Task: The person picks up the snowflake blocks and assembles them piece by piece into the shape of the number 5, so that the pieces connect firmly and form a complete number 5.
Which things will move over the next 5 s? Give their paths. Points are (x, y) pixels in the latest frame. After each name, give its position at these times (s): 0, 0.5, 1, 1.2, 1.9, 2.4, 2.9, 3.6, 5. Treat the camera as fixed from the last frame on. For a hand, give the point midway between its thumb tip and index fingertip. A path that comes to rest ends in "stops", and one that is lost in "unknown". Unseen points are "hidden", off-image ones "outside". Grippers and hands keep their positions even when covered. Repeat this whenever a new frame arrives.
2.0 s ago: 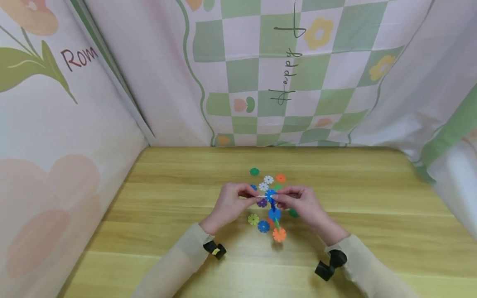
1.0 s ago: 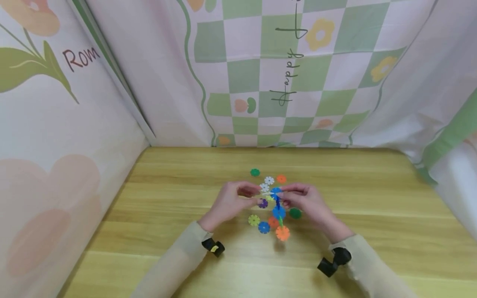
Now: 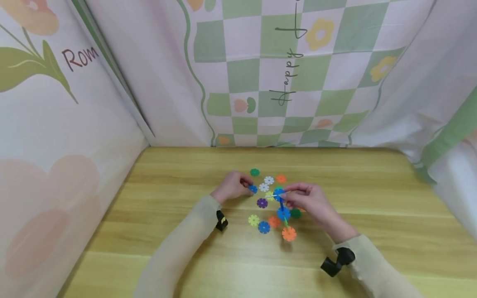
blue snowflake block: (253, 189) (252, 191) (252, 196) (252, 196) (260, 200) (261, 200) (261, 201) (263, 202) (273, 197)
left hand: (264, 190) (263, 191) (262, 194) (261, 194) (268, 197) (268, 197) (269, 197) (271, 199) (266, 218)
right hand: (292, 193) (293, 194) (294, 193) (294, 193) (293, 194) (292, 196) (287, 195) (285, 201) (293, 198)

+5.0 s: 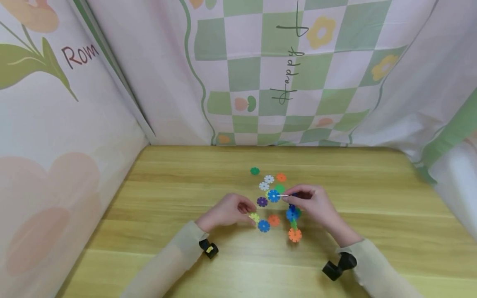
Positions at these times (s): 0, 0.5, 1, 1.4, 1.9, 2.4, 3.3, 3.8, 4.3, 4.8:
yellow snowflake block: (254, 218) (253, 220) (253, 217) (256, 209) (257, 200) (258, 202) stops
left hand: (266, 217) (264, 220) (264, 217) (266, 210) (266, 202) (268, 203) (270, 205) stops
right hand: (293, 197) (292, 198) (293, 198) (293, 198) (292, 200) (290, 202) (283, 202) stops

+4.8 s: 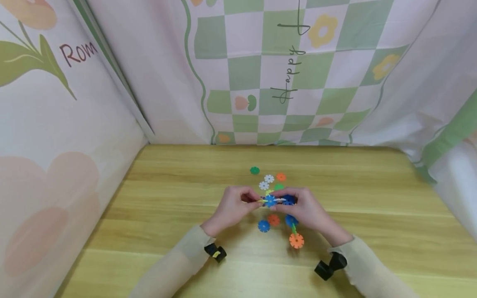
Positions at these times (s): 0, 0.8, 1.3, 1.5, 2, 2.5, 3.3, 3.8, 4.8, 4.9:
white snowflake block: (279, 199) (287, 198) (288, 198) (288, 198) (288, 199) (289, 198) (290, 197) (288, 197) stops
blue snowflake block: (270, 200) (278, 199) (278, 199) (278, 200) (279, 200) (280, 198) (281, 197) (279, 198) stops
yellow snowflake block: (262, 201) (269, 199) (269, 199) (269, 200) (270, 200) (271, 198) (272, 197) (270, 198) stops
green snowflake block: (255, 170) (255, 170) (255, 169) (255, 168) (255, 171) (255, 176) (259, 194) (259, 198) (261, 201) (262, 201)
left hand: (272, 204) (267, 192) (268, 167) (268, 167) (266, 172) (265, 173) (268, 190) (268, 195) stops

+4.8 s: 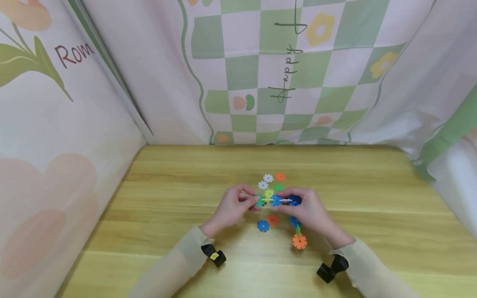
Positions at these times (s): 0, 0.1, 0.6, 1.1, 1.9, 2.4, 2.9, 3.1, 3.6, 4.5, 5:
multicolored snowflake block assembly: (294, 219) (295, 220) (292, 197) (289, 188) (275, 176) (274, 173) (270, 168) (265, 165) stops
white snowflake block: (285, 200) (286, 200) (287, 196) (282, 194) (268, 181) (266, 179) (264, 174) (260, 171) stops
blue snowflake block: (276, 200) (277, 201) (278, 200) (276, 201) (266, 190) (265, 187) (264, 183) (260, 179) stops
yellow snowflake block: (268, 199) (268, 200) (270, 207) (270, 209) (266, 200) (264, 197) (264, 193) (261, 189) stops
green snowflake block: (260, 201) (261, 202) (264, 212) (266, 216) (265, 208) (264, 206) (263, 202) (261, 198) stops
orange snowflake block: hidden hidden hidden hidden (301, 203) (301, 203) (301, 203) (301, 203) (300, 201) (277, 194) (274, 195)
left hand: (268, 198) (268, 198) (274, 207) (274, 212) (273, 206) (275, 206) (274, 203) (271, 199) stops
right hand: (284, 203) (284, 202) (286, 201) (294, 191) (306, 179) (305, 176) (305, 168) (308, 179) (308, 201) (291, 197) (285, 197)

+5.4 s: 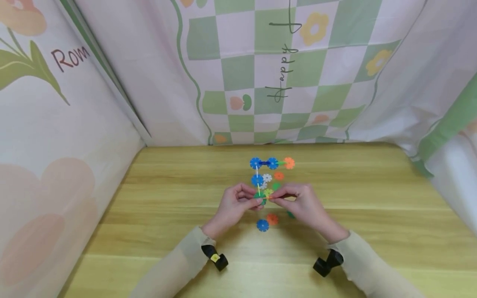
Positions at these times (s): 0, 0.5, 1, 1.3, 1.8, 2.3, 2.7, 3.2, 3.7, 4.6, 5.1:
multicolored snowflake block assembly: (261, 166) (261, 165) (260, 165) (259, 160) (257, 158) (256, 158) (257, 158) (258, 159) (262, 158) (254, 153) (253, 153)
white snowflake block: (257, 171) (258, 171) (256, 170) (255, 165) (253, 163) (253, 162) (252, 163) (254, 164) (258, 163) (250, 157) (251, 158)
blue snowflake block: (257, 180) (258, 178) (256, 177) (255, 173) (253, 171) (253, 170) (253, 171) (254, 173) (256, 172) (250, 167) (252, 167)
yellow snowflake block: (259, 190) (259, 189) (257, 184) (256, 181) (254, 179) (253, 179) (253, 180) (255, 182) (255, 182) (250, 176) (253, 178)
green snowflake block: (260, 198) (259, 196) (257, 194) (253, 191) hidden hidden hidden hidden hidden (249, 188) (255, 188)
orange snowflake block: (271, 197) (269, 196) (267, 195) (266, 193) (262, 190) (262, 189) (262, 190) (263, 191) (263, 191) (260, 186) (264, 185)
green snowflake block: (291, 214) (291, 214) (291, 214) (291, 214) (292, 211) (289, 210) (275, 191) (273, 192) (272, 192) (269, 185) (273, 181)
right hand: (281, 200) (281, 198) (280, 197) (282, 193) (302, 209) (301, 211) (289, 192) (286, 190) (285, 191) (281, 184) (285, 185)

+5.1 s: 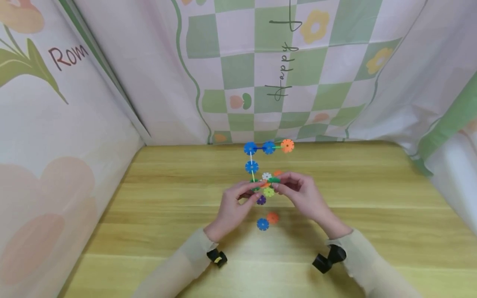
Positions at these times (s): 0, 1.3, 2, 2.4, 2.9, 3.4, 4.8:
multicolored snowflake block assembly: (253, 152) (239, 169) (238, 170) (233, 175) (250, 206) (251, 209) (248, 206)
white snowflake block: (251, 157) (243, 175) hidden hidden hidden hidden hidden
blue snowflake block: (252, 166) (249, 182) (246, 192) (247, 199) (249, 208) (249, 211) hidden
yellow snowflake block: (253, 177) (256, 188) hidden hidden (257, 206) (257, 209) (247, 208)
green snowflake block: (255, 187) (263, 193) (262, 199) (261, 202) (265, 205) (265, 208) (254, 211)
orange snowflake block: (264, 185) (270, 187) (267, 192) (264, 194) (264, 197) (264, 199) (254, 201)
green snowflake block: (274, 180) (277, 180) (272, 184) (267, 186) (264, 187) (262, 189) (257, 192)
orange snowflake block: (273, 218) (273, 218) (273, 218) (273, 218) (273, 218) (273, 218) (283, 225)
right hand: (285, 184) (288, 181) (285, 186) (280, 189) (277, 187) (278, 187) (290, 223)

